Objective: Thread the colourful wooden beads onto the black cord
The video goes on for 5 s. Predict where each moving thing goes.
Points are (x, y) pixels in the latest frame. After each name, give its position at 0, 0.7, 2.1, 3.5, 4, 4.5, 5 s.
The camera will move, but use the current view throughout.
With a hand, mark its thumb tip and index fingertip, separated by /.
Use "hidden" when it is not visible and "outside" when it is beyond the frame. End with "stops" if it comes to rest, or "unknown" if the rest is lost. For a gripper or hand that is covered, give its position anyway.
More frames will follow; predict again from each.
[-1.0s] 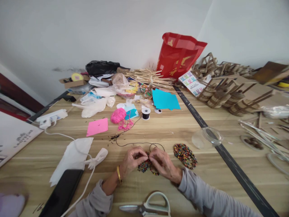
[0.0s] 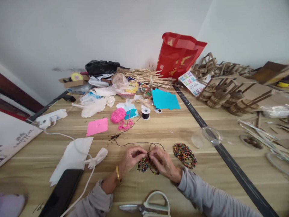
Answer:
right hand: (152, 157)/(150, 159) (151, 157)/(150, 159) (151, 158)/(150, 160) (148, 162)/(150, 161) (148, 163)/(148, 159) (148, 164)/(150, 162) (149, 160)/(148, 161)

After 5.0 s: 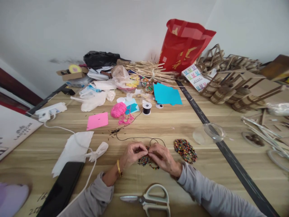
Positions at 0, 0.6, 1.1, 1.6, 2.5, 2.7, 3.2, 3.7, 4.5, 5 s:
left hand: (148, 153)/(147, 154) (145, 156)/(144, 157) (139, 164)/(142, 170) (139, 162)/(140, 165) (139, 162)/(138, 166) (140, 163)/(139, 166) (124, 142)/(125, 145) (125, 138)/(128, 138) (145, 153)/(145, 155) (147, 157)/(144, 156)

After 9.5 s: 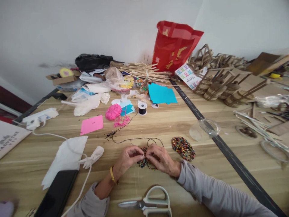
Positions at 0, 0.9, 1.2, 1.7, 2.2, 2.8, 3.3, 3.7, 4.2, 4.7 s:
right hand: (147, 157)/(147, 158) (147, 157)/(147, 159) (147, 157)/(147, 159) (146, 160)/(148, 160) (146, 161)/(148, 160) (149, 161)/(151, 164) (146, 159)/(146, 156) stops

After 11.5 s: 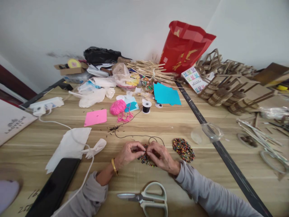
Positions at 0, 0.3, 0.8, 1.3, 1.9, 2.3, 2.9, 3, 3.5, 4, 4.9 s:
left hand: (145, 153)/(146, 153) (145, 153)/(146, 153) (145, 154)/(144, 152) (145, 155)/(144, 152) (146, 155)/(143, 153) (146, 155)/(143, 154) (145, 153)/(144, 154) (146, 153)/(144, 155) (146, 153)/(145, 155) (145, 154)/(144, 155) (146, 162)/(147, 164)
right hand: (149, 153)/(148, 155) (148, 153)/(148, 156) (147, 154)/(147, 154) (147, 154)/(147, 154) (147, 154)/(147, 154) (147, 154)/(147, 155) (146, 155)/(146, 154) (147, 155)/(147, 155) (147, 159)/(149, 157) (148, 155)/(146, 156) (151, 151)/(151, 153)

